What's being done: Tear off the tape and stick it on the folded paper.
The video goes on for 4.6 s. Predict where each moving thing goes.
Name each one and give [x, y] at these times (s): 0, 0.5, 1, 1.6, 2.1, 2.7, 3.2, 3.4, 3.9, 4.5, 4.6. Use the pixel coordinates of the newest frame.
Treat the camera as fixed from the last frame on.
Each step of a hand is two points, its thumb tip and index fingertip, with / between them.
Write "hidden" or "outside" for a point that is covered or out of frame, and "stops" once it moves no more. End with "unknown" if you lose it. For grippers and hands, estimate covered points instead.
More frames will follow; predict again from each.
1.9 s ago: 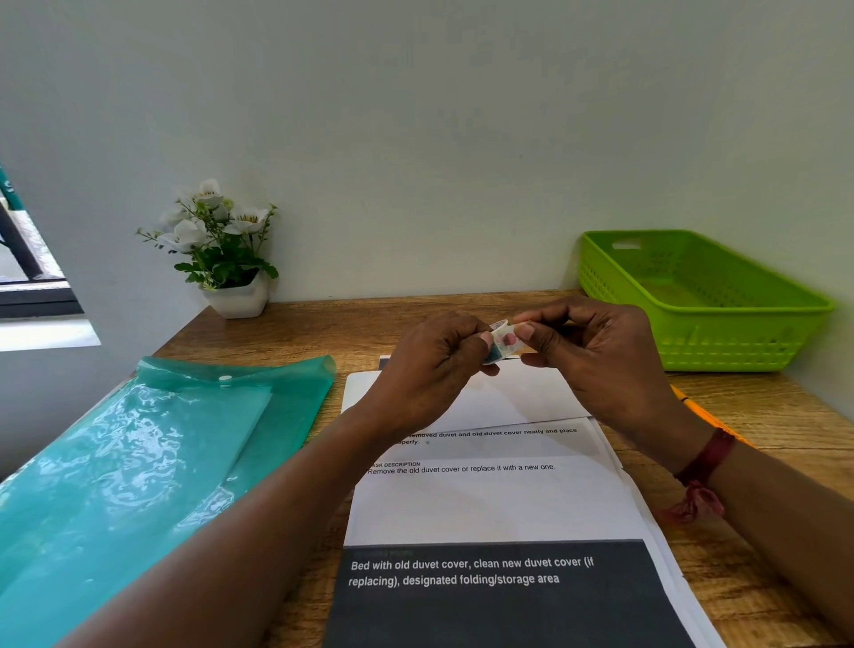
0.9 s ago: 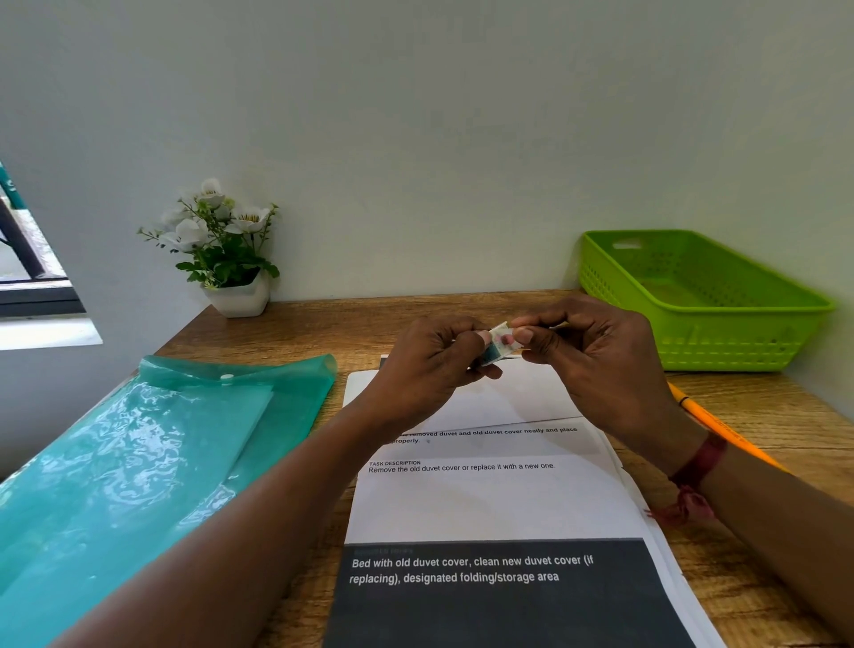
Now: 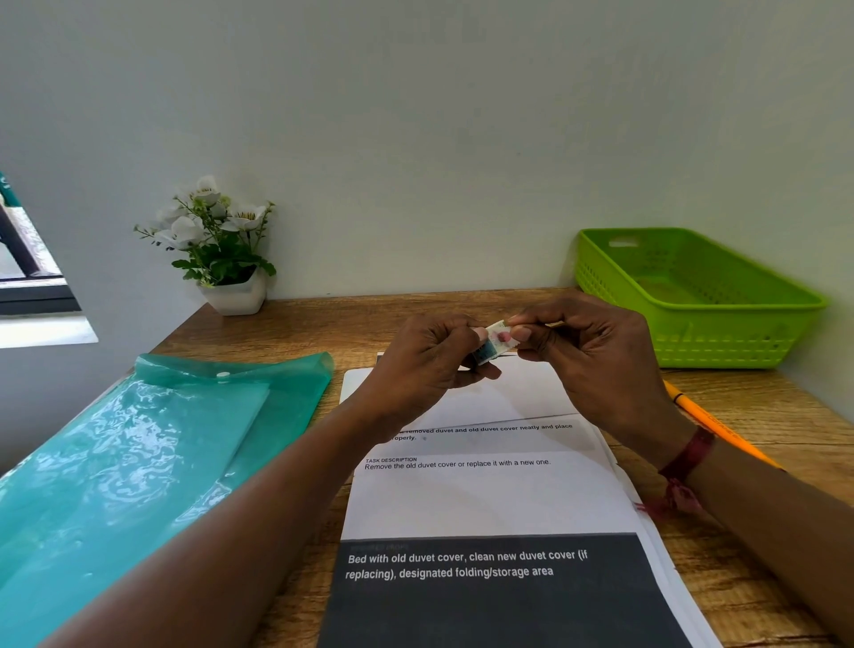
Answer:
right hand: [512, 327]/[512, 317] [517, 325]/[517, 318] [517, 336]/[513, 309] [515, 335]/[511, 327] [514, 334]/[513, 324] [513, 330]/[512, 319] [514, 329]/[510, 317] [514, 332]/[511, 324] [509, 349]/[508, 334] stops

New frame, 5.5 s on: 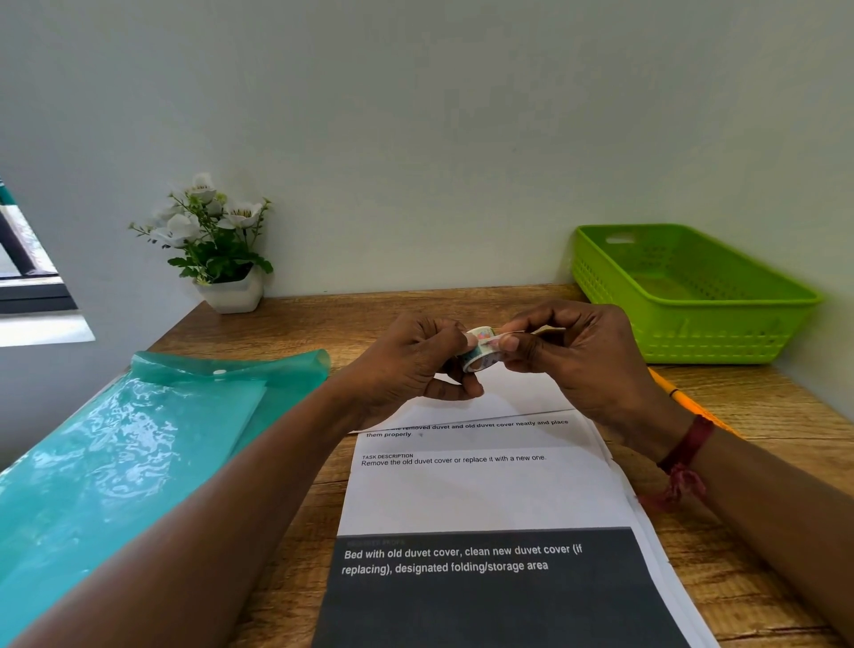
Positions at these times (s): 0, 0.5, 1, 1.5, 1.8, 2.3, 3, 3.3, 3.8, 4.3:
patterned tape roll: [478, 350] [478, 349] [480, 350] [476, 348] [474, 344] [472, 341] [379, 281] [348, 308] [339, 317] [329, 327]
small piece of patterned tape: hidden hidden hidden [504, 335] [502, 334] [500, 331] [519, 311] [518, 322] [557, 319] [571, 339]
left hand: [467, 337]/[477, 366] [473, 337]/[481, 363] [474, 352]/[484, 374] [471, 347]/[477, 367] [469, 341]/[477, 364] [460, 337]/[477, 353] [394, 278]/[375, 293] [357, 319]/[339, 290] [337, 329]/[330, 314] [554, 353]/[544, 356]
right hand: [505, 341]/[503, 331] [504, 340]/[498, 311] [501, 339]/[497, 327] [502, 335]/[502, 326] [501, 332]/[497, 321] [502, 330]/[500, 319] [529, 312]/[522, 295] [530, 322]/[532, 313] [568, 310]/[560, 305] [578, 325]/[561, 326]

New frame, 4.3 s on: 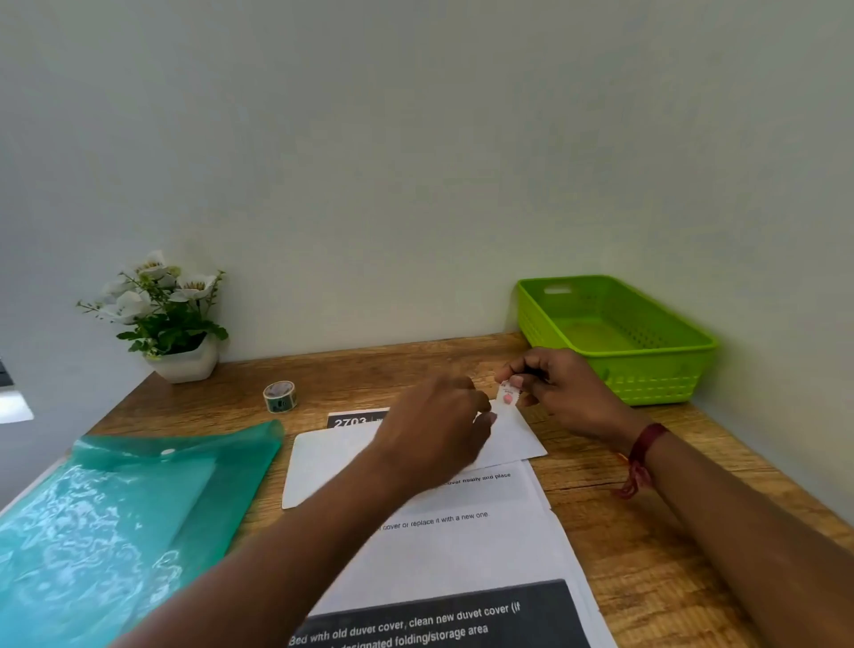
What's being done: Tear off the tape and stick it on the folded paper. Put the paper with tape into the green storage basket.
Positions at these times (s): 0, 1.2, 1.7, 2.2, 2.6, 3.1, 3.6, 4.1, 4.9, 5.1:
small piece of patterned tape: [508, 394] [511, 416] [509, 417] [510, 420] [510, 418] [510, 421] [510, 421] [482, 404] [446, 315] [434, 280]
white envelope: [360, 457] [360, 457] [360, 457] [360, 457] [360, 457] [360, 457] [364, 472] [380, 476] [423, 411] [443, 377]
left hand: [491, 410]/[486, 411] [496, 453]/[502, 406] [497, 450]/[504, 408] [497, 446]/[498, 408] [503, 448]/[513, 419] [452, 392]/[453, 377] [351, 435]/[345, 418] [353, 426]/[335, 435] [362, 370]/[373, 403] [381, 353]/[401, 375]
right hand: [517, 379]/[500, 382] [510, 407]/[496, 403] [507, 404]/[493, 397] [524, 413]/[506, 413] [540, 415]/[510, 425] [539, 385]/[515, 402] [397, 499]/[383, 447] [398, 514]/[393, 482] [459, 420]/[465, 432] [479, 409]/[463, 432]

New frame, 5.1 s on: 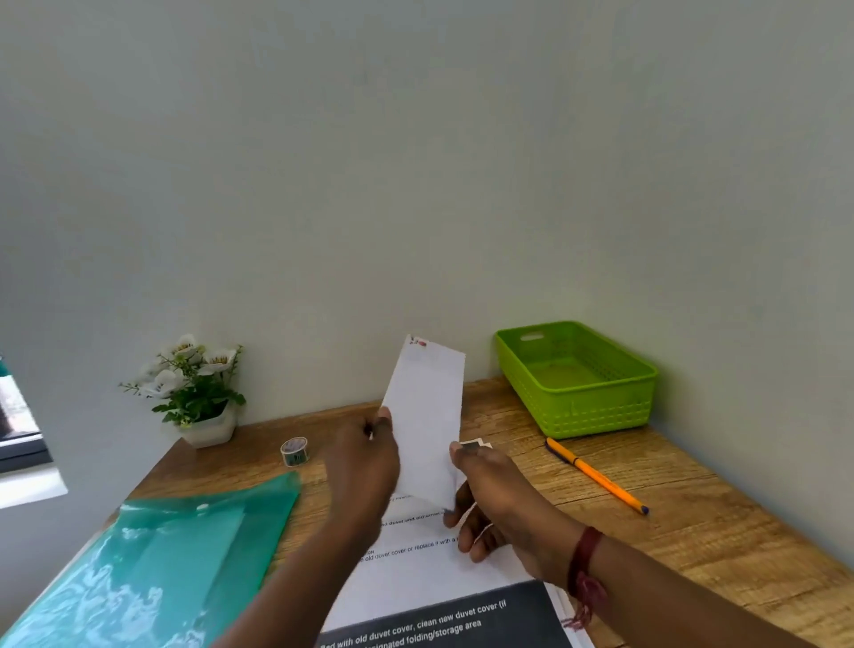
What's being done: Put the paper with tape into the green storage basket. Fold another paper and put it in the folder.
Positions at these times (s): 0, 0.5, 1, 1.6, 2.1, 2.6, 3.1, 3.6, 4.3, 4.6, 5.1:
small piece of patterned tape: [419, 342] [484, 286] [519, 318] hidden hidden hidden hidden hidden hidden hidden hidden
white envelope: [424, 417] [523, 341] [565, 344] [584, 376] [567, 383] stops
printed paper sheet: [427, 566] [427, 566] [427, 566] [427, 566] [427, 566] [427, 566] [427, 566] [417, 530] [402, 520] [407, 529] [410, 539]
left hand: [380, 404]/[397, 421] [503, 357]/[507, 373] [559, 348]/[547, 367] [555, 368]/[546, 379] [516, 365]/[512, 354] [379, 463]/[376, 440] [402, 489]/[374, 430] [396, 476]/[372, 423] [354, 453]/[361, 444] [365, 473]/[364, 461] [407, 512]/[398, 462]
right hand: [461, 444]/[451, 464] [576, 355]/[582, 387] [616, 351]/[629, 365] [611, 356]/[627, 368] [572, 342]/[589, 355] [460, 454]/[464, 440] [429, 478]/[435, 429] [430, 479]/[431, 425] [449, 428]/[442, 422] [450, 449]/[439, 444] [419, 512]/[415, 461]

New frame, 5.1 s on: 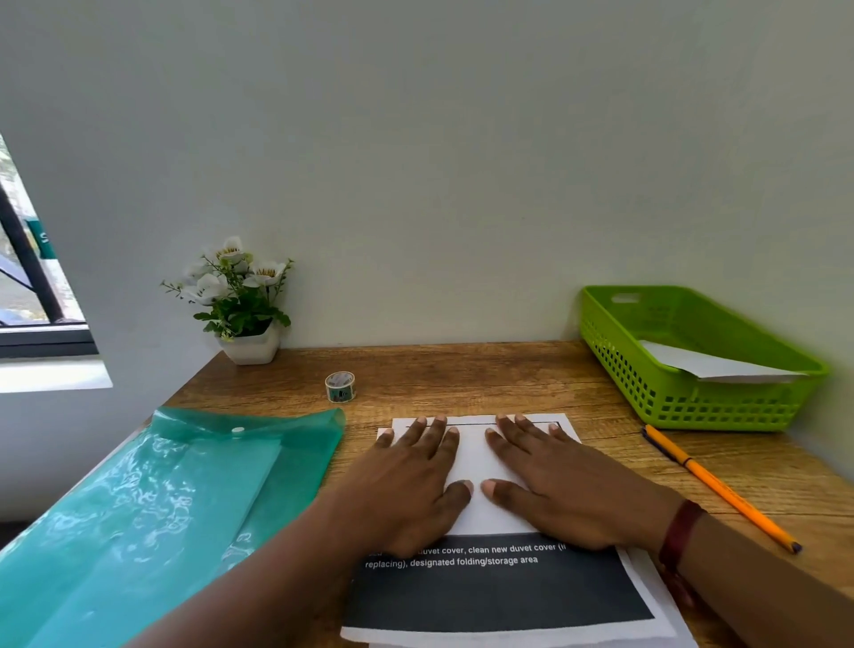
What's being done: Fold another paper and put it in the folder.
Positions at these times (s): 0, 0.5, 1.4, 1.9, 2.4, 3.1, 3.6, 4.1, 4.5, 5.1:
printed paper sheet: [480, 524] [482, 522] [488, 506] [487, 475] [480, 468] [475, 464] [478, 459] [476, 451] [478, 440] [478, 441]
left hand: [471, 484]/[461, 422] [458, 474]/[438, 420] [441, 444]/[425, 407] [428, 406]/[422, 394] [425, 440]/[430, 429] [474, 488]/[475, 428] [444, 466]/[433, 406] [452, 466]/[437, 370] [439, 434]/[434, 372] [425, 463]/[441, 440]
right hand: [486, 487]/[482, 424] [494, 479]/[489, 420] [507, 461]/[501, 390] [537, 399]/[524, 379] [534, 432]/[516, 426] [479, 498]/[473, 426] [512, 461]/[507, 411] [507, 463]/[510, 383] [521, 429]/[517, 375] [524, 462]/[509, 441]

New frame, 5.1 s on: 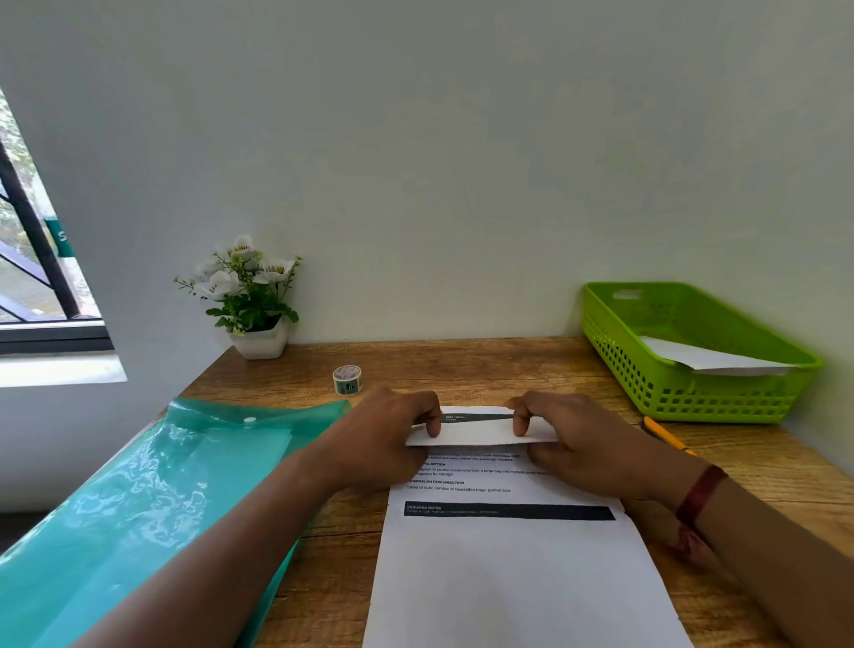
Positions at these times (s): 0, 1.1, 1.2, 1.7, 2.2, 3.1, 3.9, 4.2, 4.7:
printed paper sheet: [480, 432] [480, 435] [494, 446] stops
white envelope: hidden hidden hidden hidden hidden [236, 441] [198, 317] [205, 284] [430, 384]
teal plastic folder: [173, 505] [173, 505] [173, 505] [170, 573] [191, 548] [177, 521] [160, 558] [67, 581] [67, 581]
left hand: [430, 451]/[444, 430] [366, 424]/[364, 374] [296, 430]/[296, 377] [102, 514]/[100, 473] [65, 503]/[74, 467] [50, 504]/[62, 469] [63, 485]/[76, 450] [170, 398]/[99, 312] [451, 441]/[438, 309]
right hand: [524, 450]/[510, 430] [397, 453]/[395, 392] [343, 457]/[340, 406] [207, 465]/[210, 432] [263, 415]/[258, 416] [241, 370]/[250, 367] [226, 206]/[223, 197] [270, 186]/[276, 187] [506, 331]/[500, 335]

